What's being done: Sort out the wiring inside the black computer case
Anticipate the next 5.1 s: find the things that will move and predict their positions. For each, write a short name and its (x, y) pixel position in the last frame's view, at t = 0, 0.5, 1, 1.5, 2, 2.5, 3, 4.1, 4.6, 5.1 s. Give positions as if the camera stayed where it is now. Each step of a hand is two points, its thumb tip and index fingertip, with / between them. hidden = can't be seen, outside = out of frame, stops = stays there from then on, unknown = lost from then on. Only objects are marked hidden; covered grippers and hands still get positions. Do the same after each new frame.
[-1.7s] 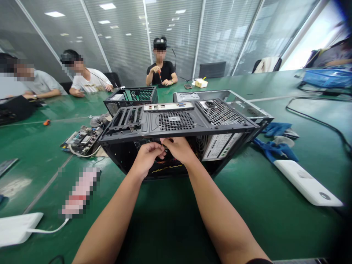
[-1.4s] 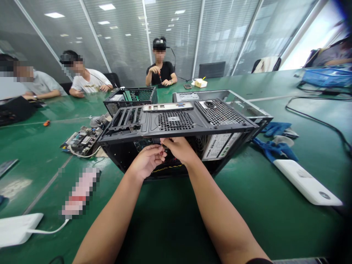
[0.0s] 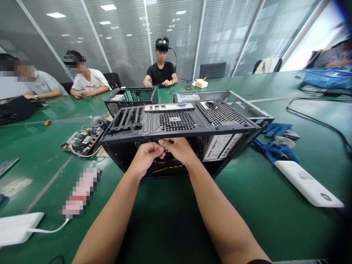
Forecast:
right hand: (161, 142)/(163, 147) (161, 141)/(163, 146) (161, 142)/(163, 146) (164, 140)/(167, 143) (165, 139)/(166, 142) (164, 136)/(163, 138) (162, 134)/(160, 135) (163, 141)/(168, 146) (163, 141)/(164, 144) (163, 141)/(165, 144)

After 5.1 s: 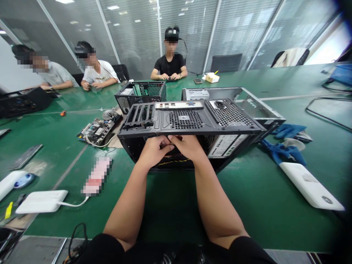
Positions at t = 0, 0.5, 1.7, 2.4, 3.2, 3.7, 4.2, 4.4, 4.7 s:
right hand: (171, 136)/(173, 140) (172, 136)/(173, 139) (173, 132)/(171, 133) (172, 132)/(170, 133) (171, 135)/(172, 137) (172, 134)/(171, 135) (172, 135)/(171, 136) (171, 133)/(168, 134) (171, 133)/(168, 133)

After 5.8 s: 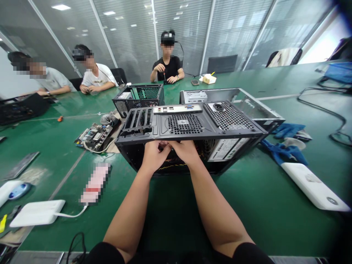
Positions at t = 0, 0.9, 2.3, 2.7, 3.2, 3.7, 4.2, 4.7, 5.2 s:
left hand: (169, 145)/(168, 149) (167, 143)/(168, 147) (164, 140)/(162, 147) (162, 139)/(163, 141) (162, 139)/(164, 140) (163, 138)/(164, 137) (165, 140)/(165, 148) (165, 139)/(166, 138) (165, 137)/(168, 129)
right hand: (169, 136)/(165, 134) (167, 132)/(162, 130) (166, 133)/(161, 130) (164, 132)/(160, 129) (166, 130)/(162, 127) (166, 129)/(162, 125) (167, 130)/(161, 127) (166, 129)/(162, 125) (169, 129)/(165, 124)

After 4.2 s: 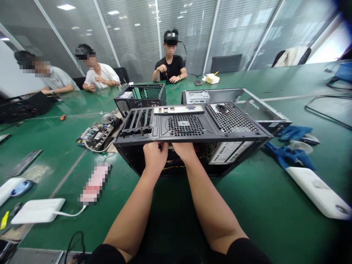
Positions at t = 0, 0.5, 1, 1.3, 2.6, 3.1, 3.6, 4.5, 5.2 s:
bundle of coloured computer wires: (171, 152) (171, 151) (173, 151) (172, 151) (171, 151) (169, 152) (168, 152) (163, 154) (167, 154)
left hand: (165, 141)/(165, 149) (165, 140)/(167, 139) (165, 138)/(169, 130) (166, 137)/(169, 128) (167, 138)/(168, 132) (162, 141)/(166, 140) (164, 141)/(164, 140) (162, 149)/(162, 151) (163, 149)/(163, 151)

